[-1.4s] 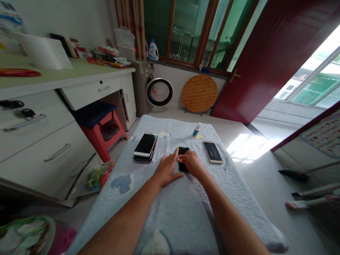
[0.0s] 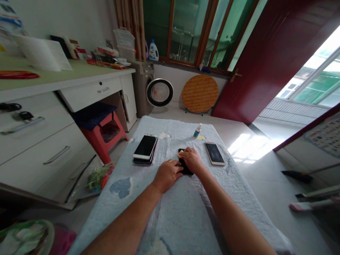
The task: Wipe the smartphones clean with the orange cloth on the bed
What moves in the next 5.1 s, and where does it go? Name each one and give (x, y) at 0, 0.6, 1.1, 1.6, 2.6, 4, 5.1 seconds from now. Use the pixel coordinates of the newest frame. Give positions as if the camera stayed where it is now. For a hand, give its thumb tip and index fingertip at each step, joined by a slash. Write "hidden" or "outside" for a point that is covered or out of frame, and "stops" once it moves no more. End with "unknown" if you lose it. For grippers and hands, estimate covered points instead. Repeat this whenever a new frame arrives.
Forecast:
small orange cloth: (181, 154) (188, 161) (182, 150) (186, 170) (185, 152) (191, 163) (188, 163)
left hand: (183, 175)/(185, 170) (183, 174)/(186, 170) (183, 174)/(185, 170) (182, 173)/(184, 170) (183, 175)/(185, 169) (182, 175)/(182, 162) (184, 170)/(181, 154)
right hand: (181, 154)/(178, 157) (189, 161)/(185, 161) (182, 150)/(179, 152) (186, 171)/(183, 174) (185, 153)/(182, 154) (192, 160)/(189, 163) (188, 161)/(184, 157)

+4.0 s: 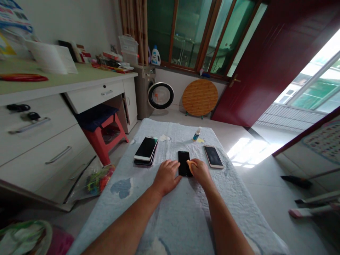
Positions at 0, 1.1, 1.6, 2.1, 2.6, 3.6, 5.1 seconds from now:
small orange cloth: (190, 165) (187, 165) (192, 163) (192, 161) (185, 163) (187, 173) (182, 176)
left hand: (181, 177)/(181, 164) (183, 172)/(180, 156) (180, 172)/(179, 159) (183, 178)/(182, 164) stops
right hand: (191, 162)/(188, 165) (187, 164)/(183, 160) (193, 160)/(190, 159) (191, 162)/(189, 159) (187, 164)/(183, 163) (188, 174)/(183, 176) (183, 177)/(178, 179)

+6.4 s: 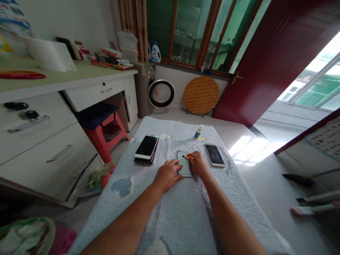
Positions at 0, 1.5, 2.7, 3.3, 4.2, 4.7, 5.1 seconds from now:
small orange cloth: (188, 157) (178, 149) (193, 175) (188, 151) (185, 148) (192, 162) (193, 174)
right hand: (189, 157)/(185, 157) (179, 149)/(178, 150) (194, 175)/(193, 178) (189, 150)/(188, 153) (185, 148)/(186, 151) (191, 161)/(191, 165) (194, 174)/(192, 177)

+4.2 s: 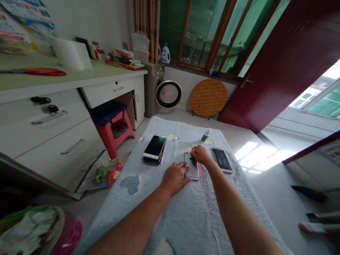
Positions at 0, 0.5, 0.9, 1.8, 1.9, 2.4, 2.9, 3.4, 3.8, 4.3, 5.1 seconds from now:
small orange cloth: (192, 151) (199, 166) (200, 178) (190, 179) (193, 181) (195, 176) (191, 154) (186, 158) (185, 160) (186, 174) (184, 151)
left hand: (190, 180)/(190, 169) (191, 180)/(190, 170) (191, 179)/(190, 169) (182, 172)/(190, 169) (181, 172)/(189, 168) (191, 179)/(190, 169) (190, 179)/(191, 177) (193, 185)/(194, 184) (191, 193)/(196, 186) (191, 193)/(195, 185) (193, 188)/(198, 186)
right hand: (192, 151)/(192, 153) (199, 164)/(198, 168) (201, 178)/(199, 181) (188, 177)/(187, 179) (192, 178)/(192, 180) (195, 174)/(193, 176) (191, 153)/(190, 157) (187, 158)/(183, 161) (184, 160)/(183, 164) (185, 174)/(184, 180) (185, 151)/(182, 154)

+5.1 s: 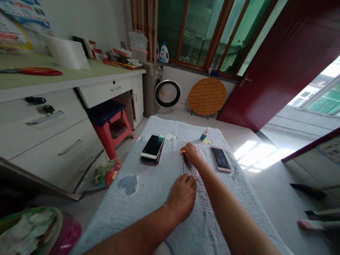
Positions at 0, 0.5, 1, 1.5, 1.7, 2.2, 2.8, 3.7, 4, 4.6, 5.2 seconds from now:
small orange cloth: (183, 151) (185, 164) (190, 153) (191, 167) (193, 169) (192, 157) (194, 176) (193, 155) (194, 159) (195, 179) (187, 175)
left hand: (192, 188)/(197, 185) (192, 187)/(197, 183) (192, 188)/(196, 186) (193, 187)/(197, 185) (193, 185)/(197, 184) (192, 181)/(197, 184) (189, 178)/(190, 173) (188, 179)/(190, 173) (189, 179)/(190, 172) (188, 178)/(190, 171) (184, 174)/(189, 171)
right hand: (183, 151)/(180, 153) (183, 162)/(181, 164) (191, 153)/(187, 154) (192, 169)/(187, 170) (192, 169)/(188, 171) (191, 156)/(189, 159) (197, 179)/(190, 178) (195, 155)/(192, 155) (196, 158)/(192, 157) (197, 179)/(193, 179) (188, 176)/(185, 177)

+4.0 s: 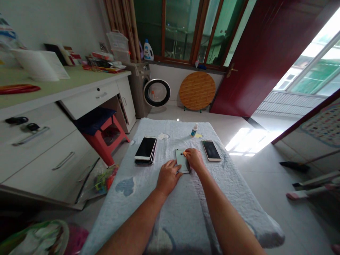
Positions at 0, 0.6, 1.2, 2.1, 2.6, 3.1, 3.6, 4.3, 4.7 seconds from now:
small orange cloth: (185, 154) (188, 172) (180, 170) (185, 152) (176, 148) (174, 155) (177, 170) (190, 171) (182, 171)
left hand: (182, 173)/(182, 167) (181, 172)/(182, 166) (177, 170)/(181, 165) (182, 173)/(182, 166) (181, 173)/(182, 166) (181, 171)/(176, 159) (176, 170)/(176, 157) (180, 174)/(183, 164) (181, 173)/(182, 163)
right hand: (187, 153)/(184, 152) (189, 172)/(186, 173) (180, 171)/(178, 172) (187, 152)/(186, 152) (178, 147)/(176, 148) (175, 155)/(174, 157) (177, 172)/(175, 174) (194, 171)/(189, 172) (183, 172)/(181, 173)

